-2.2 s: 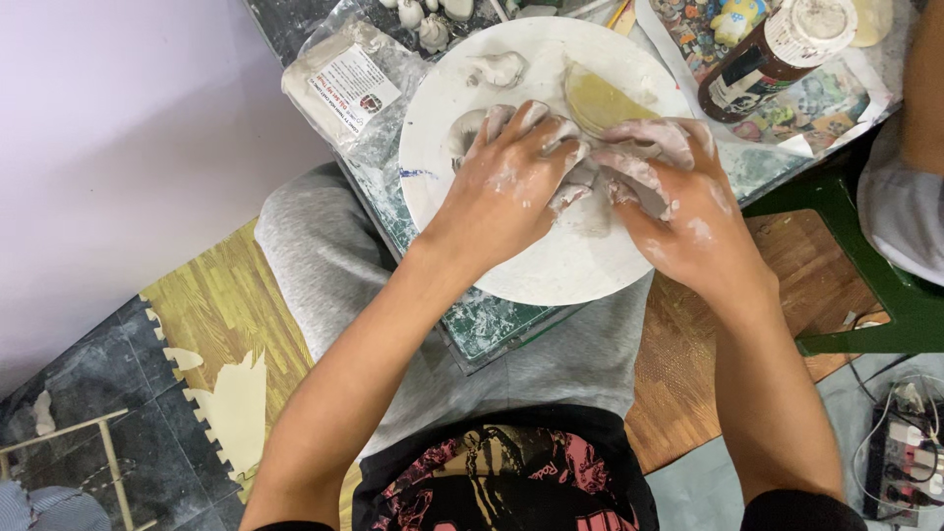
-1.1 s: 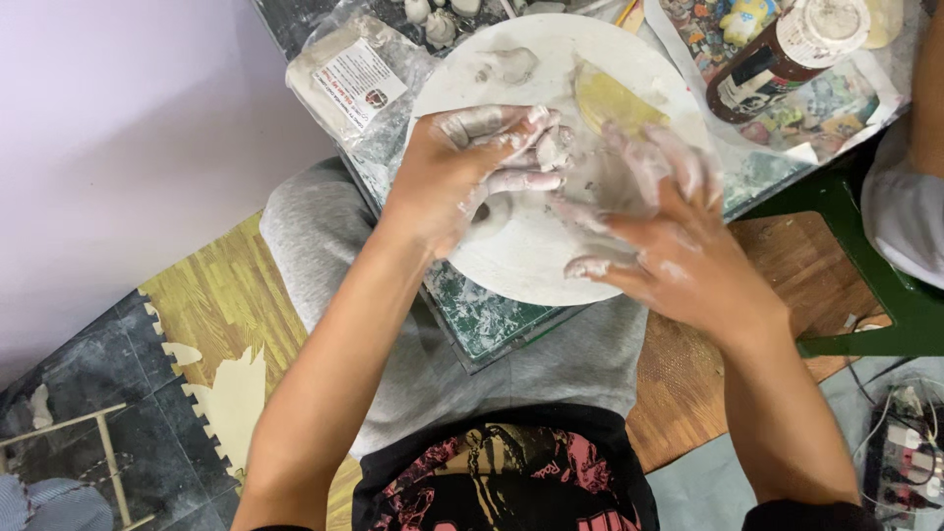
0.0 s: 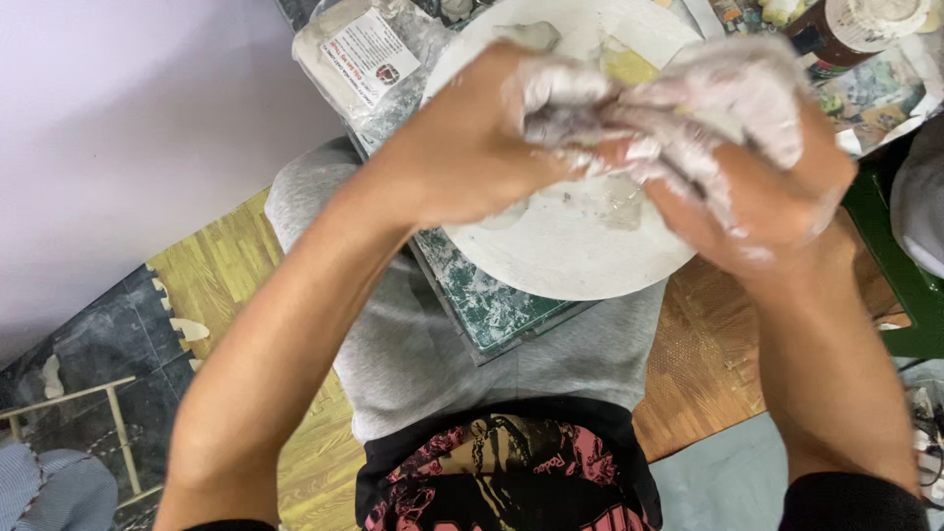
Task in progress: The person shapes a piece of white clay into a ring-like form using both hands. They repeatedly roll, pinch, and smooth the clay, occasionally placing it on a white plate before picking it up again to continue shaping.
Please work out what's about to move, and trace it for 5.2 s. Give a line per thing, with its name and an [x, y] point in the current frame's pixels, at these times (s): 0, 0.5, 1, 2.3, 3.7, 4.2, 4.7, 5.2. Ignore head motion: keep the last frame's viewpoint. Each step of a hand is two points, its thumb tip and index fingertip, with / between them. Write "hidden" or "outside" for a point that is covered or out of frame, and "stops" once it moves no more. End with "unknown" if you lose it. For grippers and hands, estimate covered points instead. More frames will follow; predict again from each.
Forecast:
small piece of white clay: [617, 118] [625, 114] [644, 113] [660, 112] [642, 156] [631, 181] [633, 191] [633, 196]
left hand: [600, 168]/[609, 147] [626, 145]/[598, 24] [620, 156]/[601, 96] [625, 146]/[633, 113] [606, 173]/[613, 158] [605, 201]/[621, 170] [603, 210]/[620, 171] [603, 218]/[617, 193]
right hand: [620, 144]/[631, 108] [655, 121]/[662, 100] [647, 135]/[664, 106] [671, 152]/[688, 111] [647, 182]/[666, 158] [625, 195]/[646, 150] [631, 199]/[646, 178] [615, 233]/[645, 176]

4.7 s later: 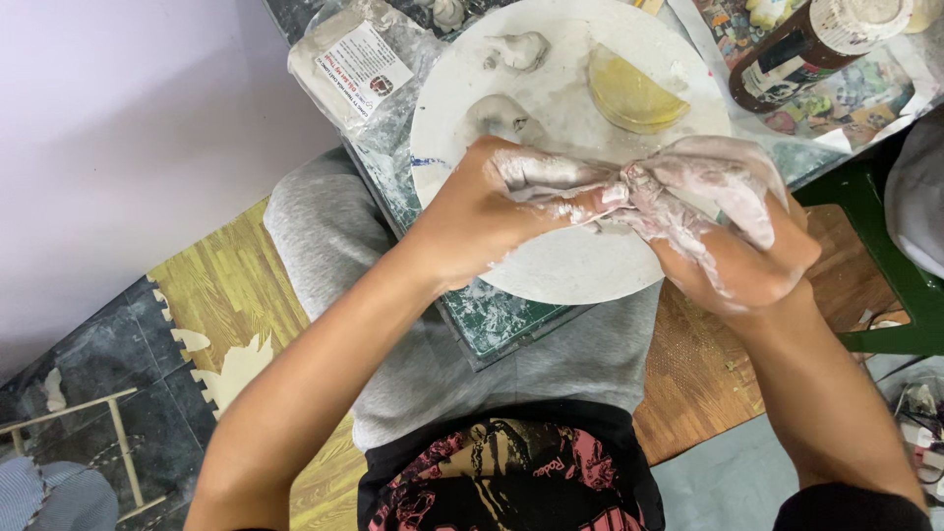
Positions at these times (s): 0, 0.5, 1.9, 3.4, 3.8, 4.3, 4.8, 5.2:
small piece of white clay: [625, 195] [625, 200] [627, 187] [623, 193] [620, 187] [611, 194] [637, 159] [647, 159]
left hand: [596, 214]/[612, 175] [596, 222]/[611, 196] [591, 204]/[597, 161] [582, 210]/[596, 170] [581, 202]/[594, 174] [580, 241]/[606, 163] [603, 164]/[622, 131] [609, 159]/[626, 134]
right hand: [623, 203]/[636, 182] [608, 237]/[636, 180] [660, 228]/[666, 168] [645, 204]/[647, 178] [654, 216]/[651, 154] [639, 214]/[640, 186] [643, 179]/[644, 158] [656, 184]/[659, 150]

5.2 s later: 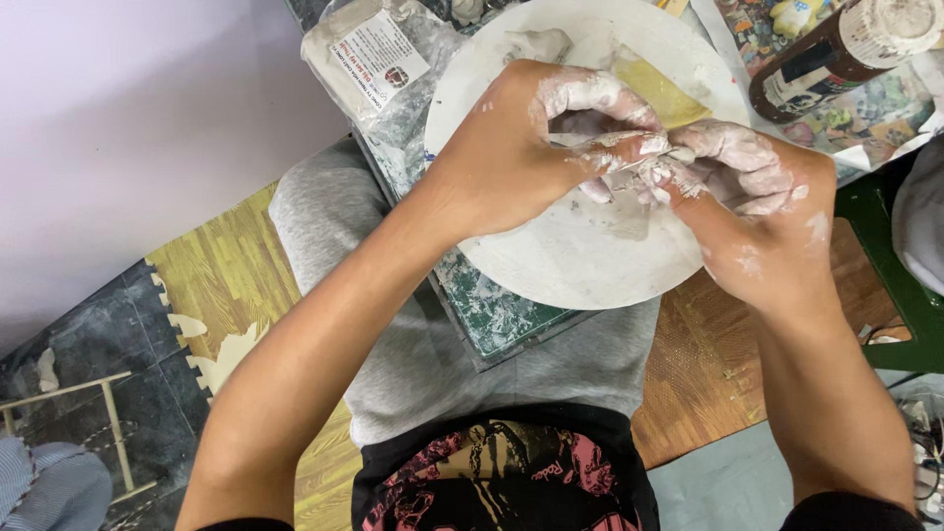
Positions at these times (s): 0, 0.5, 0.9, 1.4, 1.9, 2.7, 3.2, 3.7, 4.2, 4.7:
small piece of white clay: [667, 156] [655, 173] [658, 190] [663, 184] [635, 171] [549, 197] [539, 211] [537, 215] [533, 207] [541, 218]
left hand: [630, 154]/[649, 130] [631, 146]/[640, 126] [608, 182]/[609, 164] [606, 218]/[621, 169] [615, 195]/[614, 163] [522, 213]/[526, 180] [528, 232]/[530, 197] [493, 234]/[490, 193] [506, 252]/[502, 202] [506, 250]/[507, 209]
right hand: [673, 183]/[678, 149] [665, 188]/[665, 157] [672, 187]/[673, 172] [678, 196]/[687, 164] [656, 184]/[653, 156] [581, 218]/[570, 184] [576, 232]/[568, 200] [562, 213]/[564, 176] [552, 210]/[557, 184] [580, 228]/[570, 201]

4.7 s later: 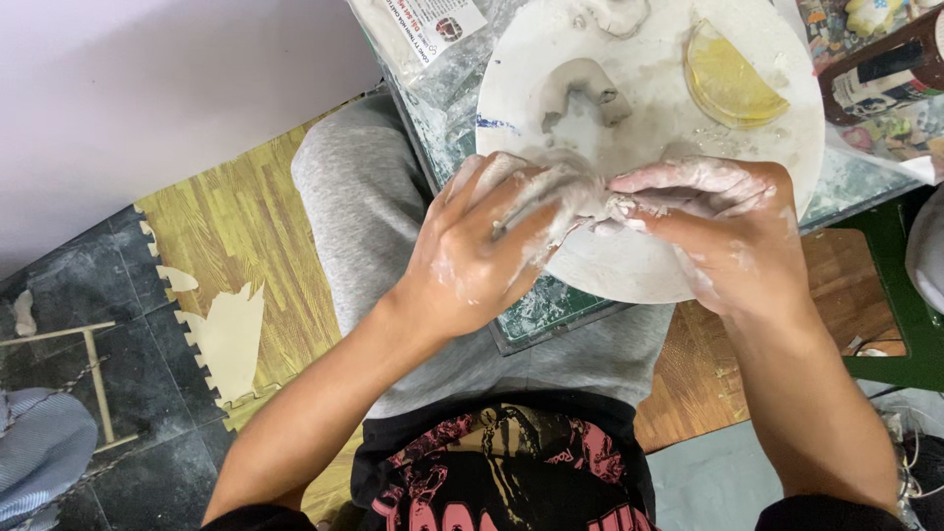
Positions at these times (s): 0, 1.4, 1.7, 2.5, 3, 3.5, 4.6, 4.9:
small piece of white clay: [599, 202] [592, 180] [573, 181] [578, 209] [574, 205] [559, 193] [544, 180] [547, 181]
white clay ring: [558, 179] [558, 179] [558, 179] [558, 179] [558, 179] [555, 167] [539, 158] [539, 161]
left hand: [557, 234]/[570, 189] [562, 197]/[574, 155] [520, 205]/[563, 147] [520, 260]/[533, 241] [532, 256]/[540, 232] [536, 223]/[534, 182] [528, 205]/[526, 123] [532, 206]/[532, 112]
right hand: [635, 217]/[631, 187] [623, 193]/[633, 164] [588, 194]/[590, 173] [621, 224]/[616, 210] [597, 217]/[594, 189] [603, 209]/[592, 179] [593, 232]/[585, 186] [595, 232]/[585, 179]

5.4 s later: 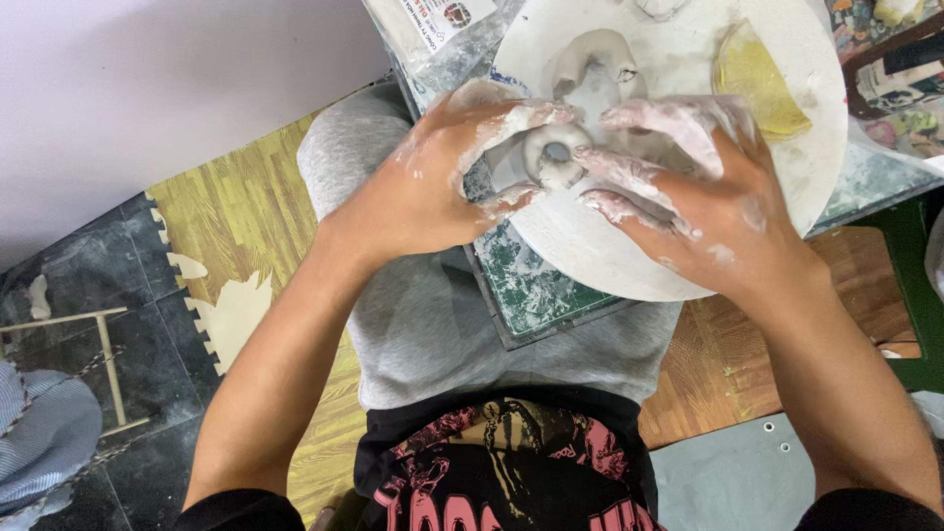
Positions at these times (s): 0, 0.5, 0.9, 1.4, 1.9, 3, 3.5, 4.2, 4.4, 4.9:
white clay ring: [556, 152] [554, 149] [561, 149] [558, 152] [560, 156] [563, 147] [596, 152] [650, 161] [637, 138] [621, 126]
left hand: [532, 201]/[555, 110] [549, 183]/[561, 105] [538, 170]/[556, 114] [527, 201]/[543, 160] [533, 200]/[541, 173] [558, 188]/[543, 153] [673, 204]/[652, 153] [657, 185]/[664, 134] [639, 147]/[638, 113] [625, 145]/[638, 95]
right hand: [613, 211]/[598, 165] [572, 202]/[568, 160] [605, 203]/[582, 165] [606, 236]/[611, 182] [594, 263]/[597, 198] [694, 177]/[697, 154] [742, 170]/[731, 147] [715, 163]/[734, 148] [749, 144]/[754, 121] [685, 158]/[694, 131]

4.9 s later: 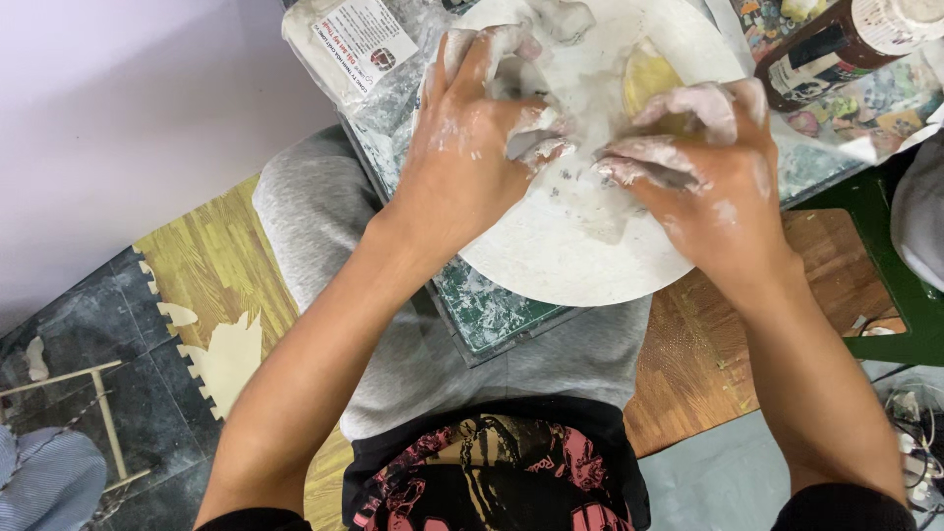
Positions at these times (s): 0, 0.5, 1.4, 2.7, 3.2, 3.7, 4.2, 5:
white clay ring: [537, 145] [529, 157] [535, 169] [562, 172] [592, 174] [604, 195] [592, 189] [574, 180]
left hand: [551, 160]/[552, 114] [542, 160]/[552, 125] [550, 180]/[558, 141] [560, 226]/[563, 189] [596, 233]/[593, 169] [571, 253]/[579, 212] [569, 255]/[572, 230] [575, 227]/[567, 191]
right hand: [608, 165]/[608, 140] [616, 248]/[613, 183] [644, 165]/[658, 149] [636, 204]/[625, 170] [638, 200]/[646, 181] [633, 246]/[643, 207] [619, 235]/[632, 210] [651, 201]/[643, 173]

